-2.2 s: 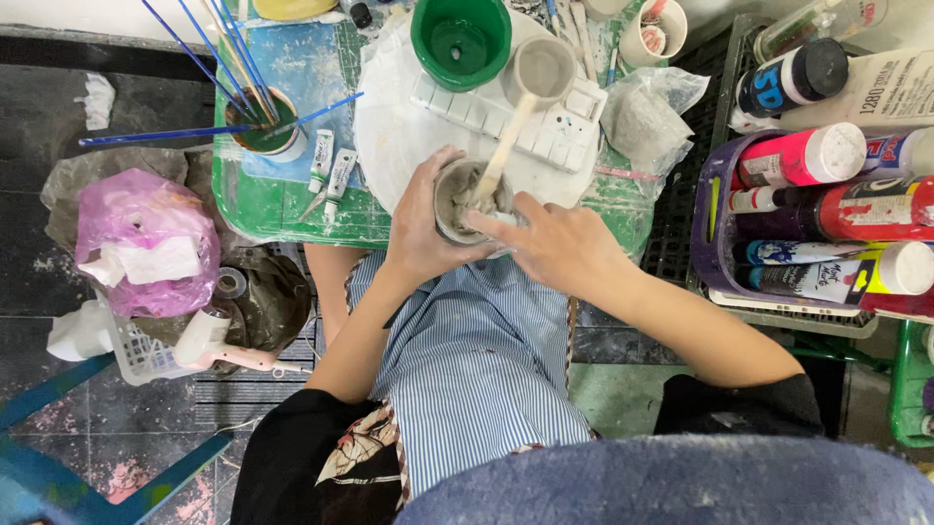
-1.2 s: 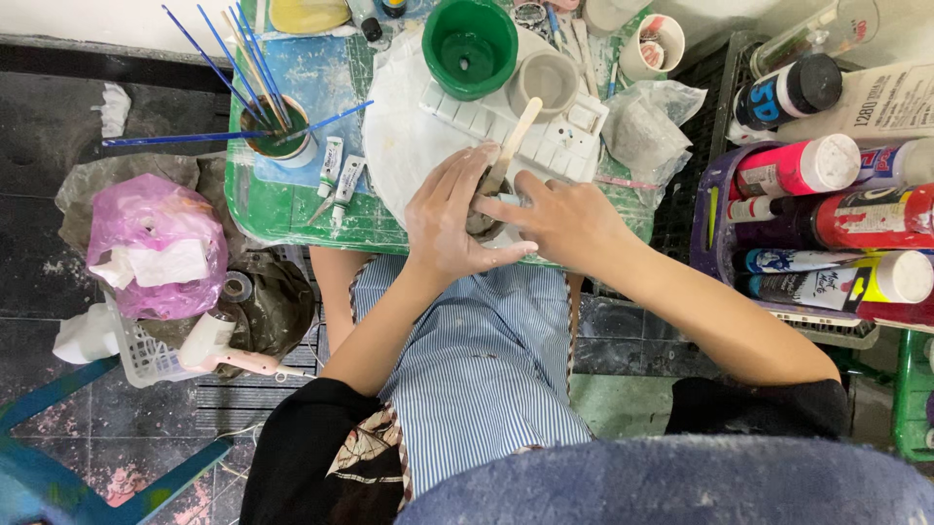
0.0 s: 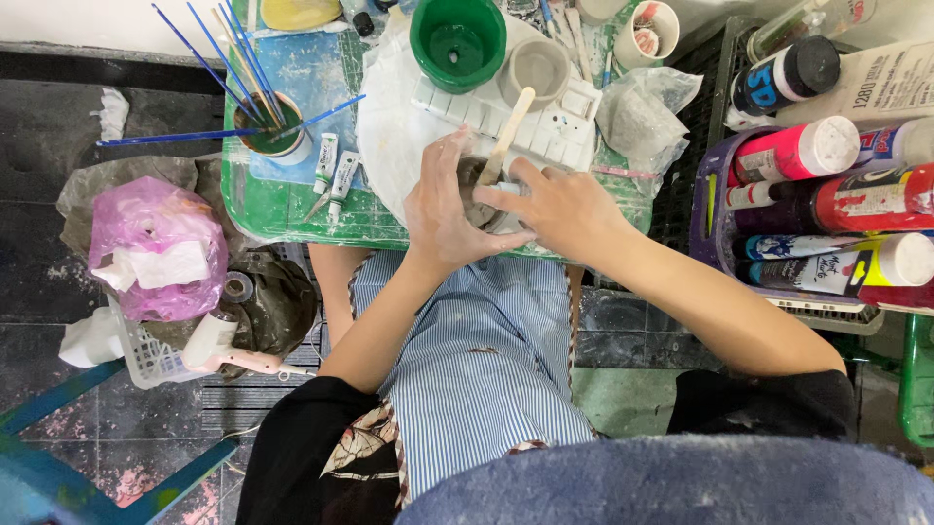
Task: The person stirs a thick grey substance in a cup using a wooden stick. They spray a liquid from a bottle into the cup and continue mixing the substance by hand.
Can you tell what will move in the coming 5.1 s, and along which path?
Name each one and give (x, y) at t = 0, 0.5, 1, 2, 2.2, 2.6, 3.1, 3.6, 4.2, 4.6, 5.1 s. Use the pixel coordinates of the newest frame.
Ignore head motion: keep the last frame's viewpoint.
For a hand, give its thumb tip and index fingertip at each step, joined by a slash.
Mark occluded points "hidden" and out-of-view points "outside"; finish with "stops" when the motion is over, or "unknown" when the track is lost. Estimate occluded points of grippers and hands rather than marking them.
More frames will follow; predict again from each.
cup of grey paste: (485, 194) (485, 194) (485, 194) (477, 214) stops
wooden stirring stick: (506, 137) (506, 137) (506, 137) (506, 137) (525, 187) (537, 212) (529, 214) (527, 219) (539, 225) (519, 222) (535, 215)
small clear spray bottle: (511, 195) (511, 197) (513, 198) (622, 211) (624, 203) stops
left hand: (531, 235)/(460, 128) (527, 235)/(468, 130) (527, 230)/(477, 129) (486, 250)/(462, 163) stops
right hand: (526, 223)/(474, 189) (523, 222)/(473, 189) (522, 220)/(478, 193) (591, 217)/(619, 195) (526, 184)/(533, 182) (555, 220)/(546, 216) (540, 216)/(530, 218) (538, 224)/(537, 224) (565, 228)/(551, 227) (536, 226)/(527, 227) (553, 213)/(546, 215)

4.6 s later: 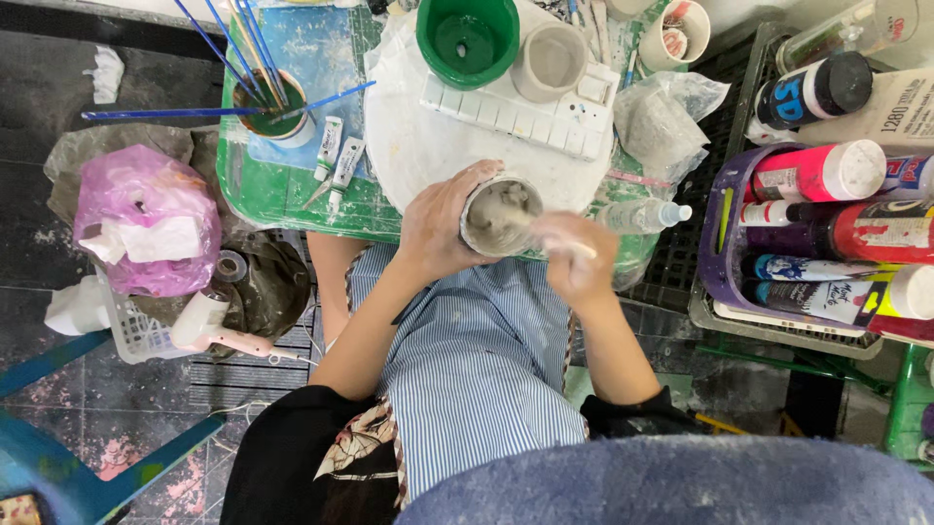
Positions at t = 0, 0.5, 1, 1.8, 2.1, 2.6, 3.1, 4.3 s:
wooden stirring stick: (543, 230) (561, 227) (541, 224) (555, 217) (550, 215) (549, 227) (528, 242) (555, 200)
right hand: (555, 230)/(546, 230) (573, 218)/(566, 219) (543, 237)/(539, 224) (569, 215)/(557, 214) (558, 213)/(549, 210) (553, 217)/(536, 216) (529, 237)/(517, 237) (560, 197)/(548, 200)

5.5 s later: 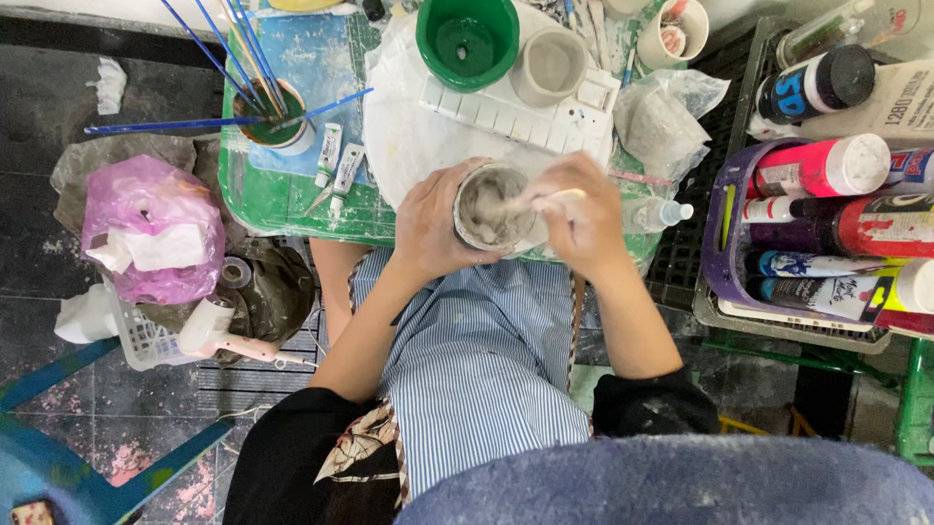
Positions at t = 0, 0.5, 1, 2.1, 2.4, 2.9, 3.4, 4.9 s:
wooden stirring stick: (534, 204) (525, 215) (550, 192) (539, 229) (526, 230) (549, 229) (533, 226) (557, 206)
right hand: (537, 197)/(540, 205) (521, 208)/(522, 208) (558, 190)/(558, 197) (542, 221)/(540, 230) (527, 223)/(522, 229) (553, 225)/(548, 226) (538, 226)/(529, 224) (570, 202)/(562, 201)

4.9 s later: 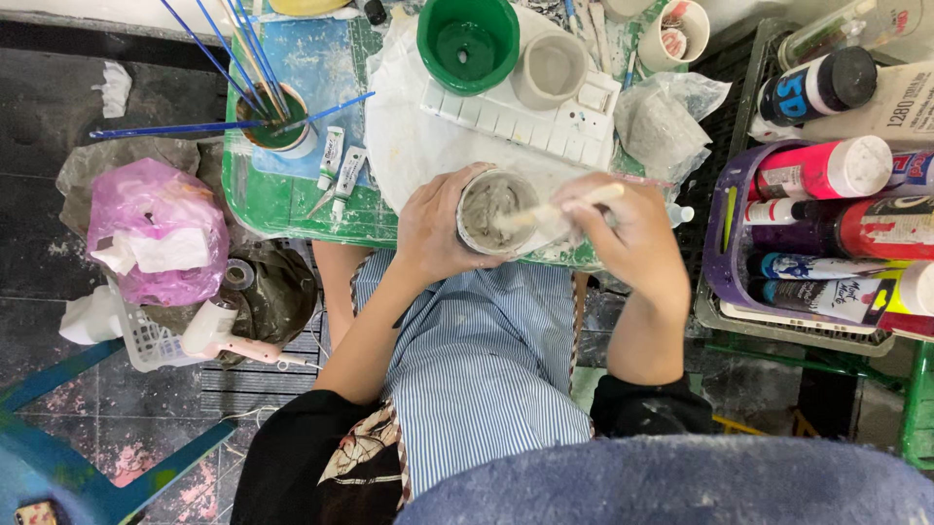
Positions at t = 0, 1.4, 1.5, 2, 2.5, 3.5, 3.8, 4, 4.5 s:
wooden stirring stick: (558, 209) (537, 193) (532, 191) (513, 173) (516, 176) (495, 178) (493, 202) (537, 190) (534, 196)
right hand: (570, 204)/(563, 203) (540, 197)/(535, 191) (535, 193)/(531, 187) (524, 176)/(505, 171) (525, 168)/(503, 180) (516, 175)/(492, 198) (503, 202)/(514, 226) (550, 177)/(533, 209) (537, 201)/(527, 205)

